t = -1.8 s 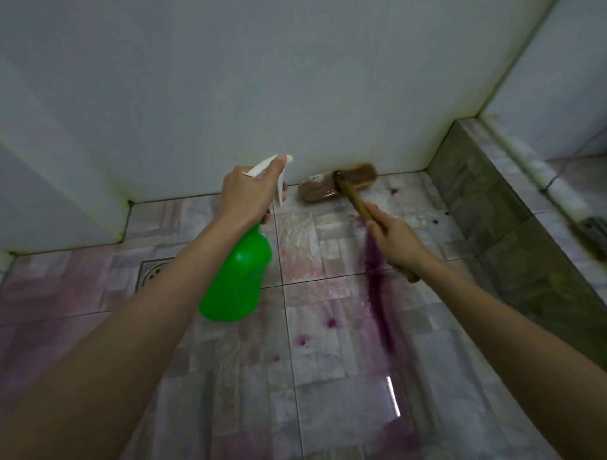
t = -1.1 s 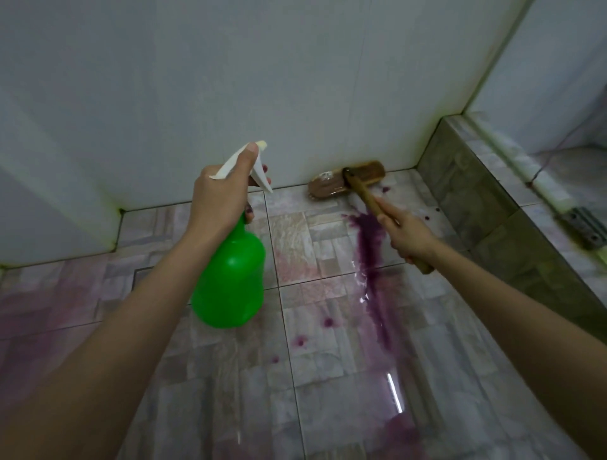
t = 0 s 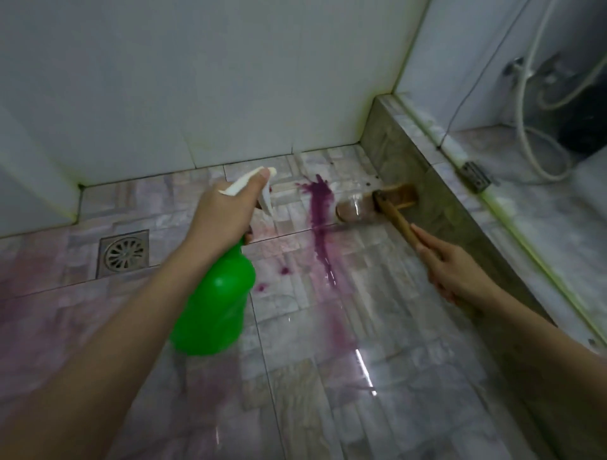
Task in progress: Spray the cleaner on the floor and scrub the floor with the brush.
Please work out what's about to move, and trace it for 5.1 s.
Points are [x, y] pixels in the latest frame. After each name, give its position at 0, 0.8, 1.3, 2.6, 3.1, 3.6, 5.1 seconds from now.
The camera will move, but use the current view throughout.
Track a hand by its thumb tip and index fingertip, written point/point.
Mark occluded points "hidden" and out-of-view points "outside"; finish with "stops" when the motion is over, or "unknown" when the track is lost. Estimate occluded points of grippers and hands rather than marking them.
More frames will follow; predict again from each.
green spray bottle: [224, 282] [281, 276] [291, 270] [268, 267] [262, 260] [268, 257] [308, 204]
wooden scrub brush: [388, 209] [378, 225] [384, 225] [333, 162] [340, 174] [361, 194] [394, 223]
left hand: [266, 163]/[269, 190] [303, 179]/[303, 210] [311, 179]/[312, 208] [269, 169]/[283, 196] [255, 165]/[276, 191] [262, 162]/[287, 187] [362, 140]/[353, 168]
right hand: [418, 243]/[413, 220] [410, 257]/[398, 234] [416, 252]/[405, 229] [347, 184]/[338, 167] [354, 186]/[341, 172] [382, 214]/[374, 198] [415, 260]/[412, 236]

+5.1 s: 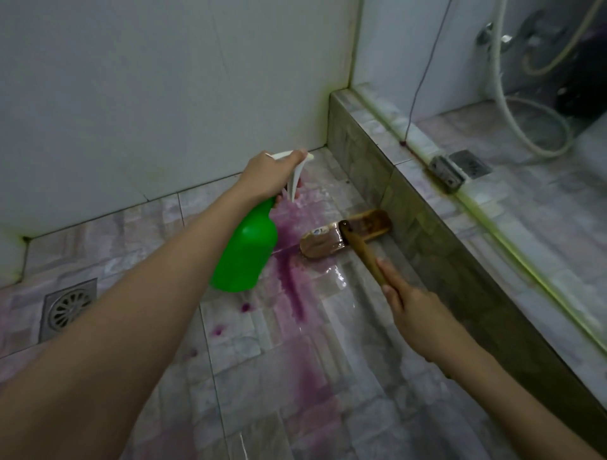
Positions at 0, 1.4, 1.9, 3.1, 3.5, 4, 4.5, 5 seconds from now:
green spray bottle: [253, 232] [203, 254] [186, 285] [84, 406] [78, 425] [121, 416] outside outside
wooden scrub brush: [355, 241] [319, 182] [301, 157] [191, 200] [181, 229] [276, 196] [277, 293] [267, 294]
left hand: [304, 150]/[300, 183] [214, 149]/[232, 162] [183, 177]/[203, 185] [39, 279]/[71, 274] [25, 293]/[73, 299] [81, 284]/[126, 290] [98, 323]/[133, 321] [73, 411]/[122, 378]
right hand: [383, 284]/[378, 254] [343, 200]/[332, 183] [315, 167]/[307, 153] [220, 225]/[181, 194] [213, 248]/[180, 226] [295, 212]/[279, 198] [314, 306]/[268, 292] [309, 321]/[271, 292]

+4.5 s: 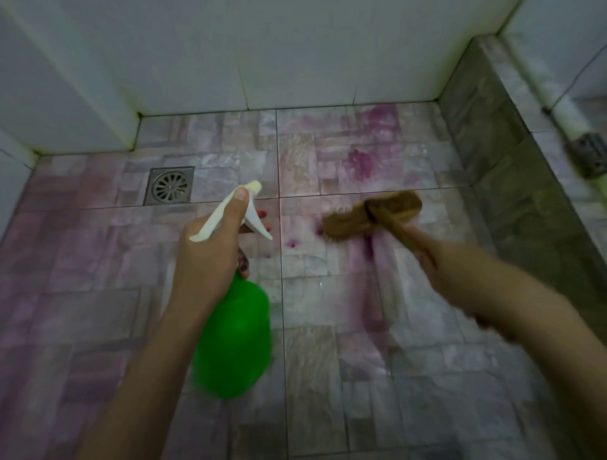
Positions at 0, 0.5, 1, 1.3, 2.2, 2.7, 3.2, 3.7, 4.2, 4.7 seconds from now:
green spray bottle: [237, 305] [232, 369] [196, 410] [166, 413] [96, 356] [170, 337] [210, 353] [191, 433] outside outside
wooden scrub brush: [382, 217] [368, 217] [306, 230] [250, 210] [336, 202] [366, 236] [370, 223] [380, 314] [353, 303] [376, 437]
left hand: [239, 186]/[266, 194] [224, 244]/[250, 238] [173, 272]/[204, 273] [136, 275]/[176, 273] [140, 210]/[185, 225] [216, 221]/[244, 234] [269, 239]/[286, 267] [238, 300]/[261, 299] [222, 365]/[251, 382] [194, 416]/[227, 424]
right hand: [410, 241]/[379, 211] [398, 255]/[376, 216] [339, 254]/[310, 223] [285, 241]/[256, 206] [359, 209]/[340, 190] [390, 251]/[371, 228] [394, 269]/[373, 229] [414, 352]/[391, 310] [378, 364]/[366, 321] outside/[385, 437]

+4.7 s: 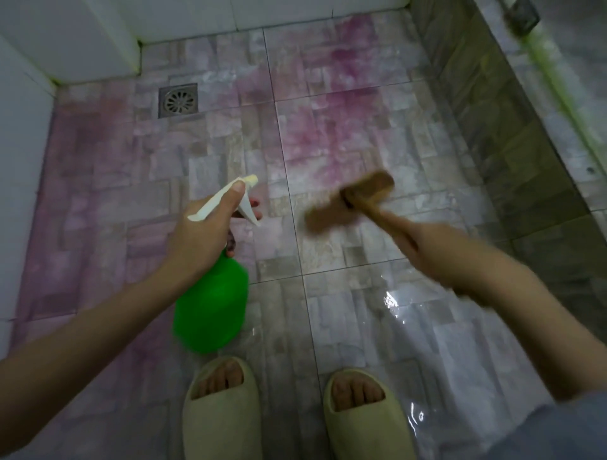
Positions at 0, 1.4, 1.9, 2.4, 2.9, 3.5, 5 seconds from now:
green spray bottle: [216, 280] [252, 188] [308, 154] [312, 119] [310, 109] [299, 127] [370, 299]
wooden scrub brush: [359, 204] [372, 99] [436, 119] [416, 69] [401, 34] [405, 41] [512, 286]
left hand: [240, 176]/[261, 185] [267, 84]/[285, 91] [333, 57]/[354, 61] [336, 14]/[351, 21] [336, 8]/[352, 16] [322, 33]/[339, 39] [436, 231]/[436, 250]
right hand: [391, 228]/[365, 196] [392, 139]/[385, 112] [460, 144]/[450, 126] [433, 91]/[425, 72] [418, 41]/[416, 41] [418, 62]/[410, 42] [575, 340]/[551, 295]

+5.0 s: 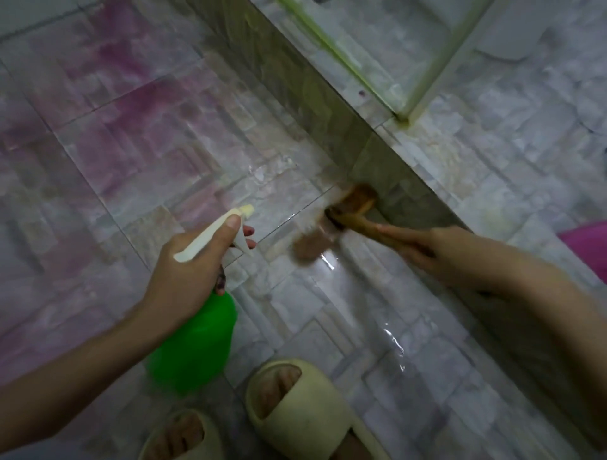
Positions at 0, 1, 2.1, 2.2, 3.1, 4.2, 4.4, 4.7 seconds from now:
green spray bottle: [202, 313] [104, 357] outside outside outside outside outside outside
wooden scrub brush: [345, 222] [240, 241] [105, 111] [95, 127] outside outside outside outside
left hand: [233, 215]/[255, 228] [89, 251]/[135, 260] outside outside outside outside outside outside
right hand: [400, 243]/[373, 215] [300, 251]/[268, 228] [150, 119]/[125, 106] unknown

